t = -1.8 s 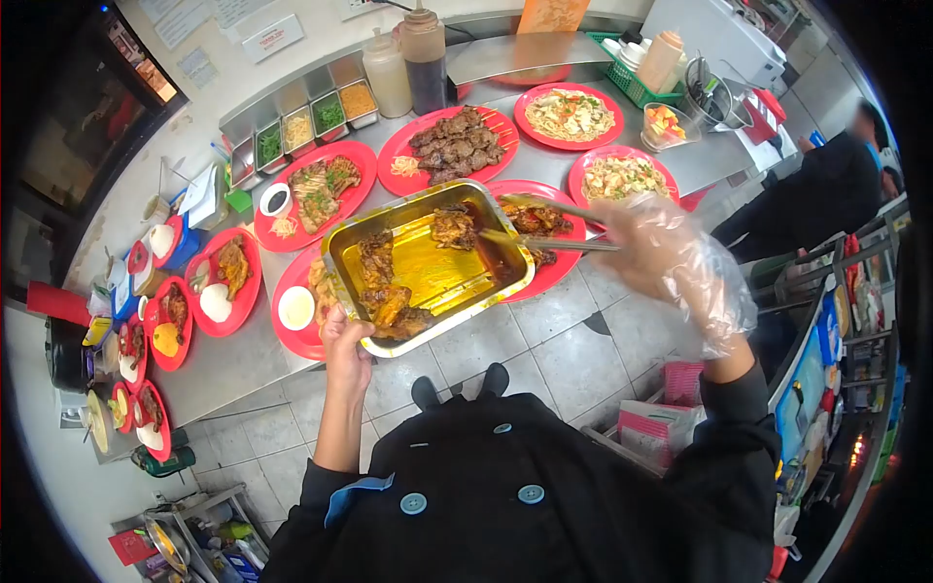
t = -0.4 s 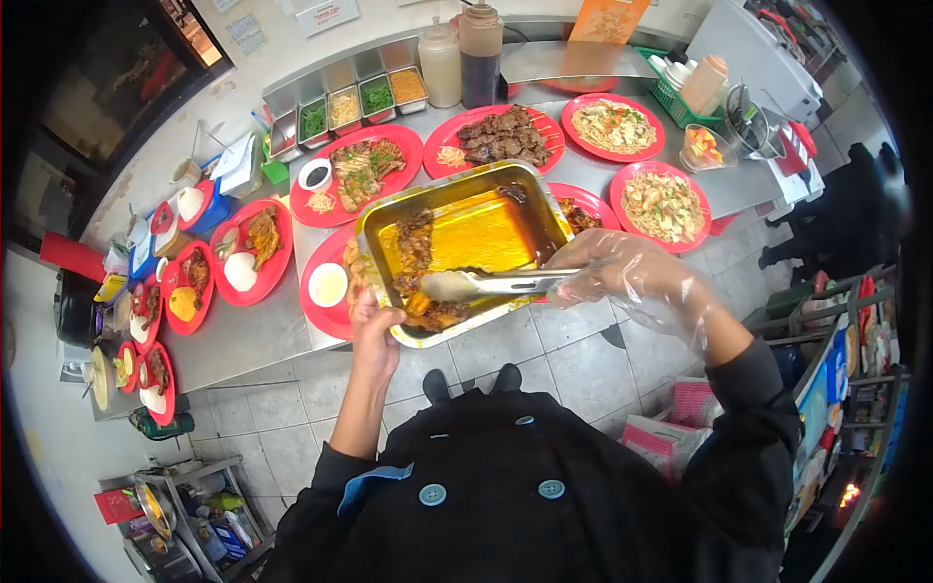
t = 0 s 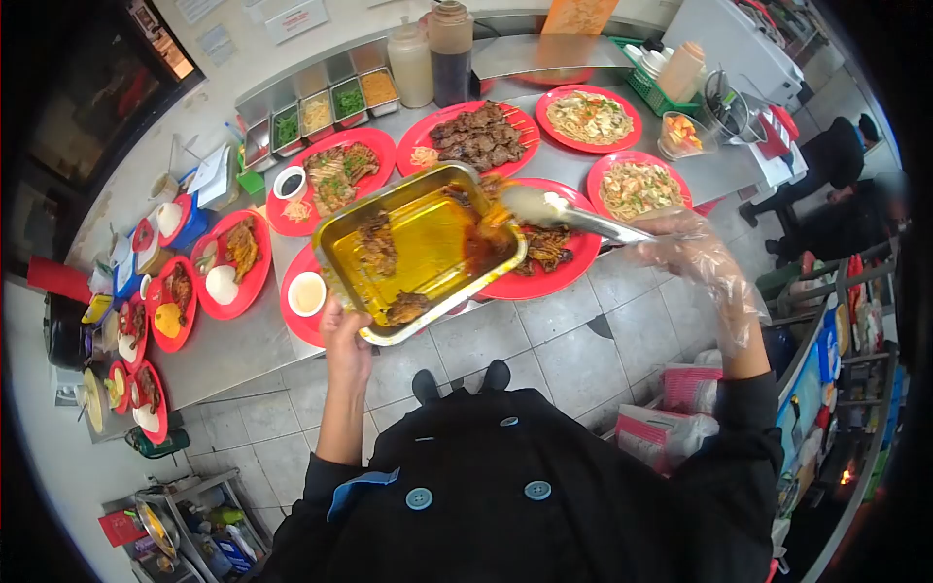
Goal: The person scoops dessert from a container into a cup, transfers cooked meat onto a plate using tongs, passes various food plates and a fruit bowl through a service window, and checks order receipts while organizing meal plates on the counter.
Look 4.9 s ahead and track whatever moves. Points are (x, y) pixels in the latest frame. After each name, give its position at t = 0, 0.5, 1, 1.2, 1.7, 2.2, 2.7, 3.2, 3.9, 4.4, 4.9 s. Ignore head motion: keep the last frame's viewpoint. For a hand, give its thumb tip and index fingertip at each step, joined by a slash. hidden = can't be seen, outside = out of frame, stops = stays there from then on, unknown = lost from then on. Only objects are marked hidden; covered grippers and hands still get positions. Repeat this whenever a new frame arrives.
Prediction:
rectangular metal tray: (418, 251) (396, 247) (445, 250) (459, 255) (438, 247) (450, 245) (457, 250) (453, 256) (367, 253) (357, 244) (406, 221)
metal tongs: (576, 217) (581, 249) (497, 243) (488, 264) (615, 234) (568, 283) (538, 257) (550, 256) (559, 169) (553, 188) (603, 262)
glazed chicken piece: (494, 213) (524, 231) hidden hidden hidden hidden hidden hidden hidden hidden hidden
glazed chicken piece: (376, 242) (356, 242) (405, 239) (418, 244) (556, 188) hidden hidden hidden hidden hidden hidden
glazed chicken piece: (407, 308) (387, 306) (436, 308) (451, 309) (432, 300) (437, 301) (460, 261) (466, 250) (524, 191) (508, 195) hidden
left hand: (366, 313)/(355, 282) (346, 313)/(335, 282) (391, 310)/(381, 277) (411, 308)/(403, 280) (393, 304)/(383, 274) (395, 304)/(388, 274) (393, 309)/(386, 273) (386, 315)/(380, 276) (311, 328)/(301, 295) (303, 316)/(294, 286) (317, 280)/(316, 236)
right hand: (636, 254)/(628, 239) (605, 264)/(605, 251) (544, 276)/(549, 242) (534, 291)/(536, 258) (645, 278)/(640, 262) (621, 306)/(615, 265) (596, 264)/(597, 272) (604, 284)/(594, 236) (606, 176)/(604, 160) (591, 203)/(594, 189) (613, 314)/(634, 296)

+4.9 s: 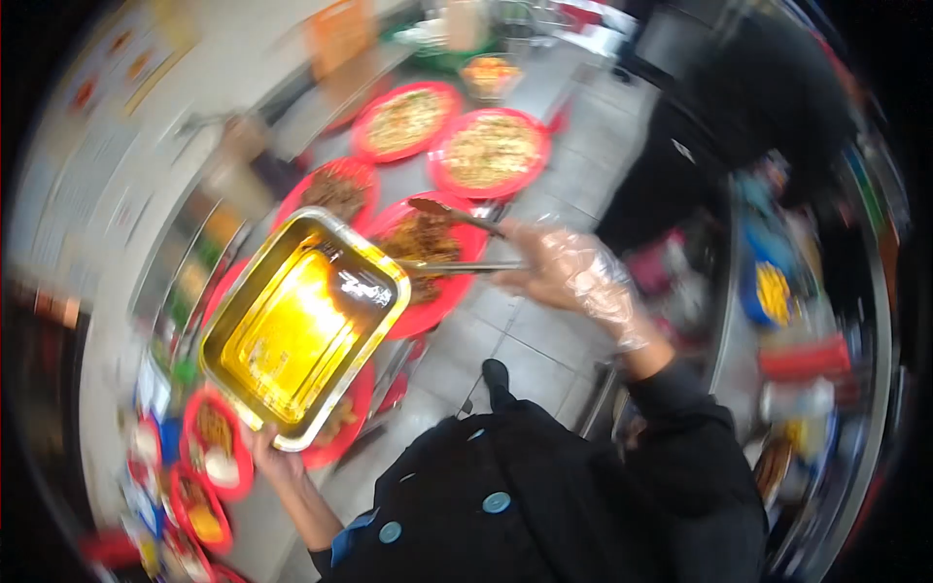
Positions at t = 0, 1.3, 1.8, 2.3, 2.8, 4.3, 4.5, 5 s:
rectangular metal tray: (305, 326) outside outside outside hidden hidden hidden hidden
metal tongs: (469, 243) outside hidden hidden hidden hidden hidden hidden
pinch of shredded pickled garnish: hidden hidden hidden hidden hidden (181, 269) (173, 259) (260, 277)
left hand: (272, 424)/(249, 389) outside (592, 570)/(580, 561) (610, 578)/(607, 580) (570, 483)/(591, 446) (300, 483)/(302, 476) stops
right hand: (510, 279)/(519, 249) outside outside outside (620, 488)/(680, 403) (165, 272)/(167, 270) (159, 260)/(160, 257) (320, 297)/(317, 291)

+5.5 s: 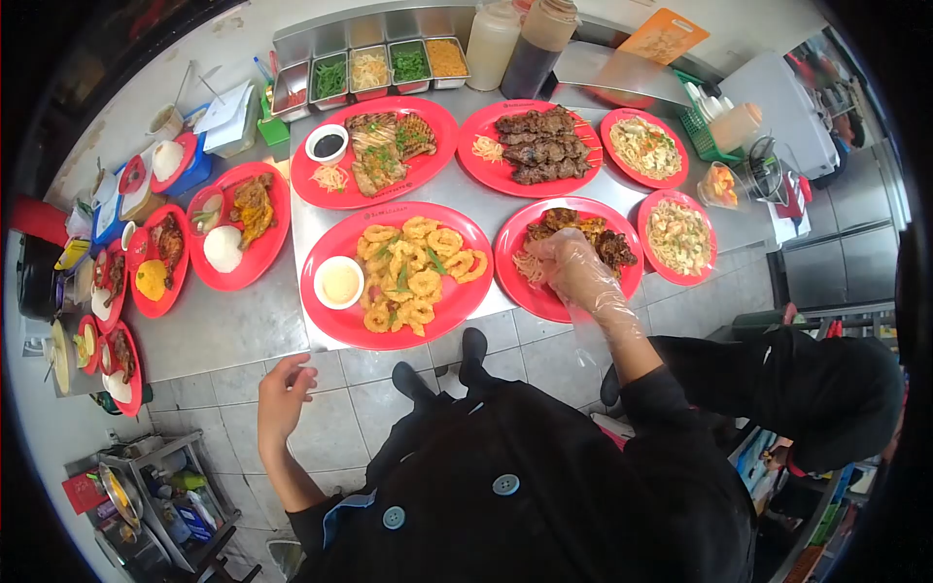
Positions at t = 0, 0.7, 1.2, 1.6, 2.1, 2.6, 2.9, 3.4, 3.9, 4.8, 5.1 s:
red plate of fried calamari with dip: (397, 275) (396, 275) (365, 307) (278, 312) (74, 232) (82, 113) (137, 22) outside hidden hidden hidden
left hand: (310, 368)/(310, 353) (315, 309)/(315, 301) (295, 350)/(293, 339) (212, 372)/(208, 356) (50, 316)/(49, 303) (49, 167)/(54, 158) (105, 59)/(111, 50) outside/(182, 11) unknown
right hand: (542, 261)/(538, 256) (541, 263)/(538, 254) (514, 292)/(510, 280) (481, 208)/(481, 177) (182, 0)/outside (153, 39)/(147, 35) (260, 73)/(258, 55) (573, 316)/(599, 300) (563, 474)/(563, 468) (504, 444)/(500, 440) (495, 450)/(488, 447)

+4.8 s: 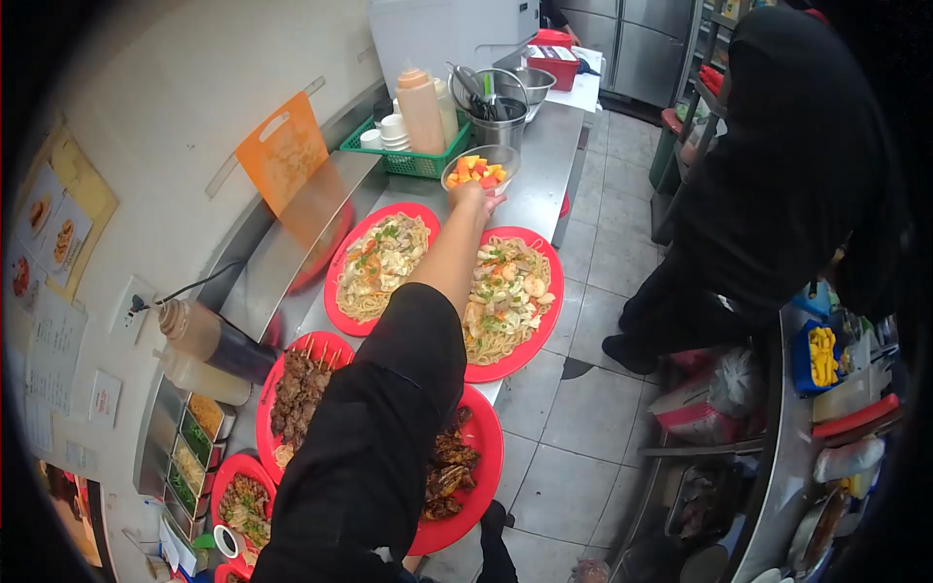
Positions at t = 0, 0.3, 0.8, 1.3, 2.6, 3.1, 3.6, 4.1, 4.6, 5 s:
red plate of sliced grilled meat with dark sauce: (245, 506) (245, 506) (245, 506) (245, 506) (245, 506) (261, 519) outside hidden hidden (77, 451)
left hand: (471, 178)/(471, 173) (451, 187)/(450, 179) unknown
right hand: (580, 563)/(577, 560) (582, 566)/(577, 566) (487, 552)/(495, 547) outside (276, 556)/(277, 551) (271, 565)/(272, 547) outside unknown

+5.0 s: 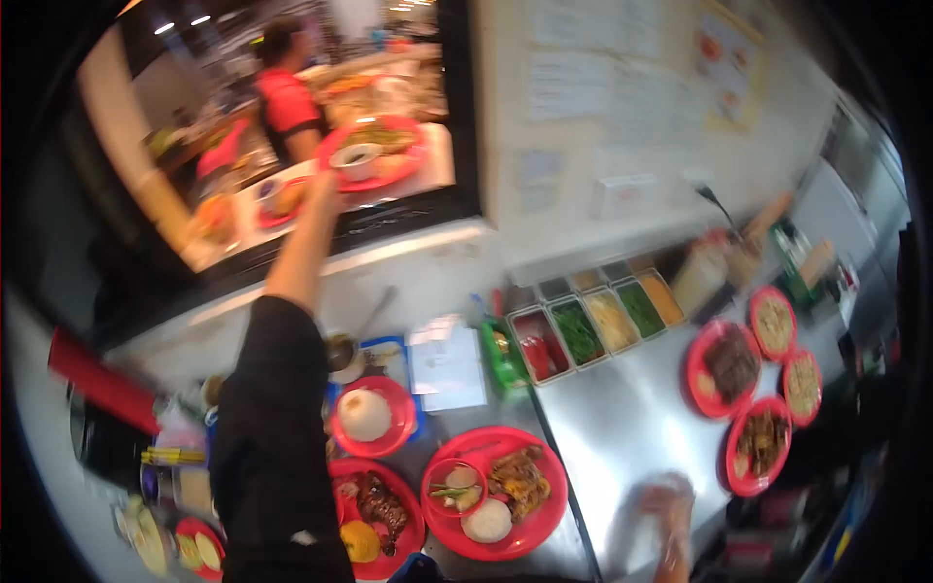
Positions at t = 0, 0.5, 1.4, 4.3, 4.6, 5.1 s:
red plate of sliced grilled meat with dark sauce: (372, 153) (390, 164) (374, 182) stops
left hand: (338, 175)/(342, 166) (333, 163)/(345, 158) outside outside outside outside
right hand: (661, 485)/(669, 471) (697, 438)/(691, 433) (558, 541)/(561, 532) (872, 203)/(876, 192) (848, 190)/(847, 180) unknown

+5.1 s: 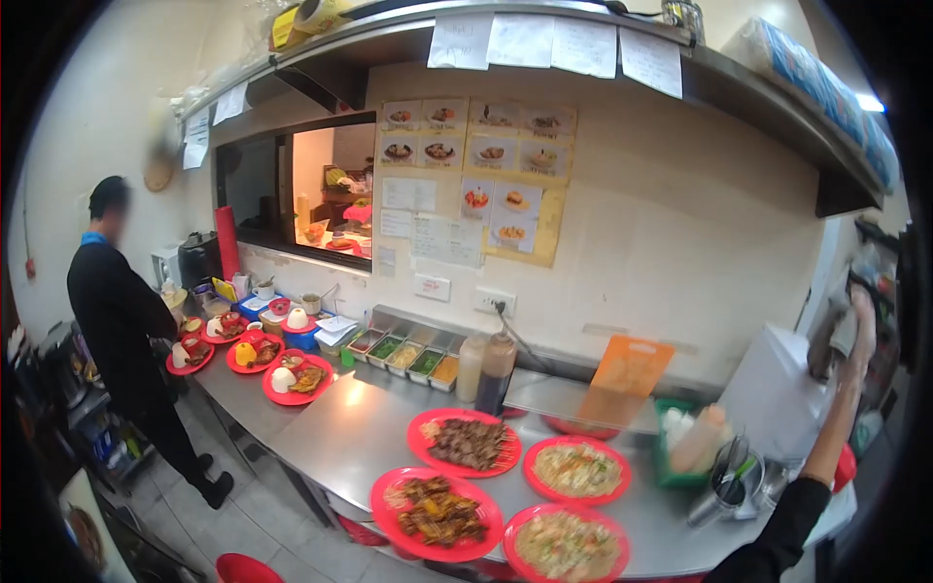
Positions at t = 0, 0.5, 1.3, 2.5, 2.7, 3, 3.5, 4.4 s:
empty red oval plate: (249, 571) (200, 522) (217, 334) (262, 310) (261, 334) (268, 336) (241, 331) (139, 321)
gray cloth: (838, 332) (295, 452) (266, 369) (257, 338) (284, 349) (303, 360) (345, 384) hidden
left hand: (234, 571)/(227, 572) (194, 518)/(204, 516) (228, 363)/(235, 370) (266, 318)/(274, 327) (266, 334)/(274, 342) (268, 332)/(276, 336) (245, 325)/(254, 330) (127, 343)/(128, 346)
right hand: (858, 305)/(859, 291) (267, 317)/(271, 301) (260, 354)/(274, 343) (245, 342)/(257, 330) (279, 330)/(294, 332) (297, 351)/(315, 351) (334, 366)/(348, 369) (200, 331)/(201, 331)

